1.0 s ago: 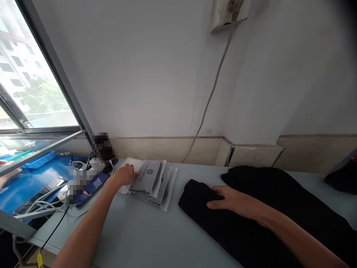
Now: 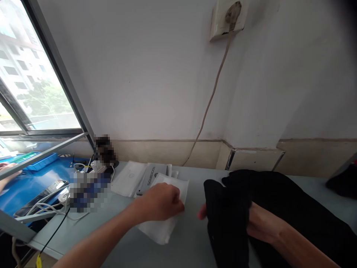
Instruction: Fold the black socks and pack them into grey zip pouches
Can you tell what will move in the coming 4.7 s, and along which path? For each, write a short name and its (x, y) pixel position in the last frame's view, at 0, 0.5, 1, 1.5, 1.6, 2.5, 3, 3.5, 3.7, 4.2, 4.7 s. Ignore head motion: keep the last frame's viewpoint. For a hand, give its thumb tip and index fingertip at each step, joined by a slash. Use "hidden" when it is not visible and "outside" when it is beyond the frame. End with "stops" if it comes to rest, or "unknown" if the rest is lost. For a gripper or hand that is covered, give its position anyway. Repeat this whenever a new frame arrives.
folded black socks: (228, 222) (217, 220) (221, 228) (220, 226) (219, 225) (230, 239) (229, 243) (232, 254) (226, 245) (206, 189) (207, 179)
frosted grey zip pouch: (163, 211) (172, 203) (175, 193) (176, 193) (175, 193) (189, 201) (193, 202) (195, 217) (187, 207) (173, 175) (184, 184)
left hand: (176, 203)/(169, 206) (181, 188)/(179, 194) (187, 192)/(185, 200) (193, 193)/(189, 200) (192, 192)/(189, 199) (189, 187)/(186, 181) (195, 194)/(191, 186) (204, 214)/(202, 206) (194, 197)/(191, 193) (173, 167)/(169, 164) (184, 178)/(176, 170)
right hand: (217, 211)/(205, 210) (203, 193)/(197, 188) (207, 197)/(205, 195) (204, 186)/(201, 186) (201, 186)/(196, 187) (201, 190)/(192, 187) (199, 193)/(190, 185) (194, 208)/(185, 196) (201, 210)/(190, 194) (210, 192)/(211, 225) (210, 177)/(212, 190)

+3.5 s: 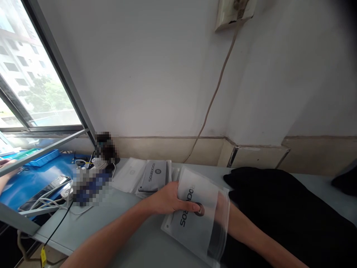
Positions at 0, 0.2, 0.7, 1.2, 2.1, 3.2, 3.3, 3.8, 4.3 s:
folded black socks: (233, 252) (227, 242) (208, 187) (209, 176) (219, 180) (222, 185) (221, 185) (219, 185) (215, 191)
frosted grey zip pouch: (196, 214) (188, 205) (175, 172) (186, 182) (194, 196) (197, 203) (195, 201) (191, 200) (189, 201)
left hand: (205, 212)/(203, 204) (195, 195)/(192, 190) (174, 164)/(169, 161) (185, 175)/(177, 167) (180, 172)/(185, 180) (181, 174)/(180, 188) (180, 173)/(180, 187) (175, 170)/(182, 184) (176, 170)/(178, 187)
right hand: (195, 205)/(186, 193) (202, 207)/(191, 191) (212, 190)/(212, 222) (212, 175)/(213, 187) (203, 193)/(195, 183) (207, 195)/(200, 191) (208, 189)/(201, 186) (208, 186)/(202, 178) (209, 197)/(211, 201)

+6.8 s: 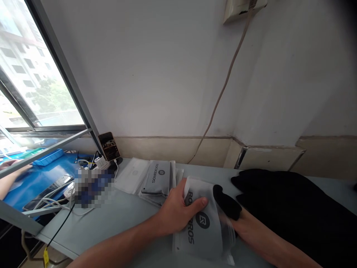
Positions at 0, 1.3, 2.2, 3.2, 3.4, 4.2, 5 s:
folded black socks: (226, 204) (229, 196) (233, 203) (226, 194) (229, 197) (235, 211) (226, 206)
frosted grey zip pouch: (202, 221) (202, 220) (195, 217) (198, 208) (199, 212) (203, 227) (202, 231)
left hand: (208, 197)/(203, 190) (207, 197)/(199, 183) (188, 177)/(185, 188) (195, 182)/(193, 183) (196, 183)/(193, 183) (203, 190)/(201, 183) (199, 186)/(195, 194)
right hand: (208, 207)/(202, 198) (211, 192)/(201, 192) (209, 207)/(197, 198) (214, 189)/(205, 188) (211, 193)/(208, 189) (209, 206)/(205, 196) (211, 203)/(205, 201)

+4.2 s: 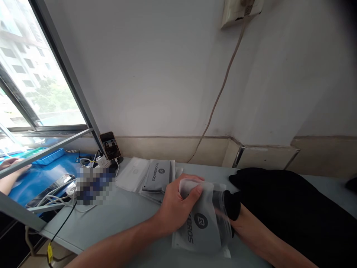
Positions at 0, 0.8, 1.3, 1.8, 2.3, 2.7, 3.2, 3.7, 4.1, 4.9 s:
folded black socks: (231, 205) (223, 201) (219, 203) (224, 205) (225, 214) (229, 206) hidden hidden hidden hidden
frosted grey zip pouch: (201, 220) (200, 225) (202, 227) (201, 218) (205, 229) (202, 211) (214, 219) (208, 212) (201, 205) (202, 198)
left hand: (201, 186)/(200, 180) (197, 182)/(194, 190) (201, 183)/(199, 191) (200, 176)/(197, 185) (210, 184)/(204, 176) (199, 178)/(190, 167) (212, 195)/(210, 197) (210, 196)/(207, 193) (205, 194)/(199, 191) (203, 188)/(200, 182)
right hand: (207, 201)/(203, 193) (209, 198)/(203, 198) (203, 208)/(219, 215) (208, 199)/(216, 206) (204, 206)/(211, 214) (209, 197)/(200, 194) (207, 201)/(201, 194) (210, 197)/(201, 196) (211, 196)/(199, 194) (215, 185)/(203, 175)

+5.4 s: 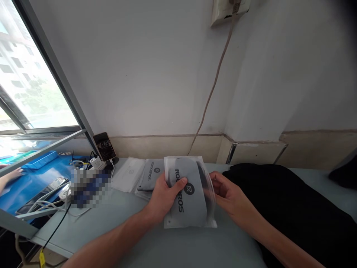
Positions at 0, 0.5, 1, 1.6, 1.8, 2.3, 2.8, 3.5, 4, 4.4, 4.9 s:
frosted grey zip pouch: (189, 192) (179, 183) (180, 184) (179, 184) (181, 185) (186, 196) (194, 215) (192, 203) (193, 232) (191, 236) (193, 241)
left hand: (187, 176)/(184, 177) (174, 167)/(174, 168) (177, 169)/(177, 172) (173, 167)/(174, 170) (175, 168)/(176, 170) (176, 181)/(174, 162) (178, 193)/(161, 191) (177, 181)/(174, 186) (192, 200)/(185, 206) (193, 199)/(187, 204) (192, 201)/(190, 211)
right hand: (201, 188)/(199, 184) (199, 191)/(192, 183) (196, 196)/(198, 197) (196, 199)/(185, 192) (196, 196)/(187, 191) (204, 186)/(201, 186) (204, 192)/(203, 194) (209, 178)/(208, 181) (196, 189)/(201, 199) (193, 195)/(200, 205) (193, 200)/(199, 209)

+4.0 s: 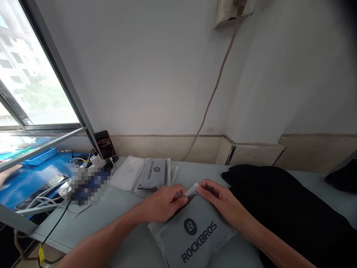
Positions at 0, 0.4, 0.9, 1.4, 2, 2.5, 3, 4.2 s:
frosted grey zip pouch: (192, 231) (191, 234) (193, 239) (194, 243) (213, 195) (171, 174) (157, 173) (184, 185)
stack of filled grey pouches: (155, 176) (155, 176) (155, 176) (155, 176) (155, 176) (155, 176) (155, 176) (187, 182)
left hand: (192, 199)/(185, 205) (193, 198)/(187, 203) (192, 200)/(189, 210) (193, 193)/(189, 203) (175, 173)/(173, 180) (160, 156)/(160, 157) (157, 162)/(147, 156) (188, 187)/(180, 171)
right hand: (196, 188)/(201, 199) (193, 194)/(200, 205) (193, 199)/(199, 208) (191, 198)/(197, 209) (230, 166)/(233, 173) (193, 205)/(190, 198) (190, 198)/(184, 190) (190, 192)/(189, 174)

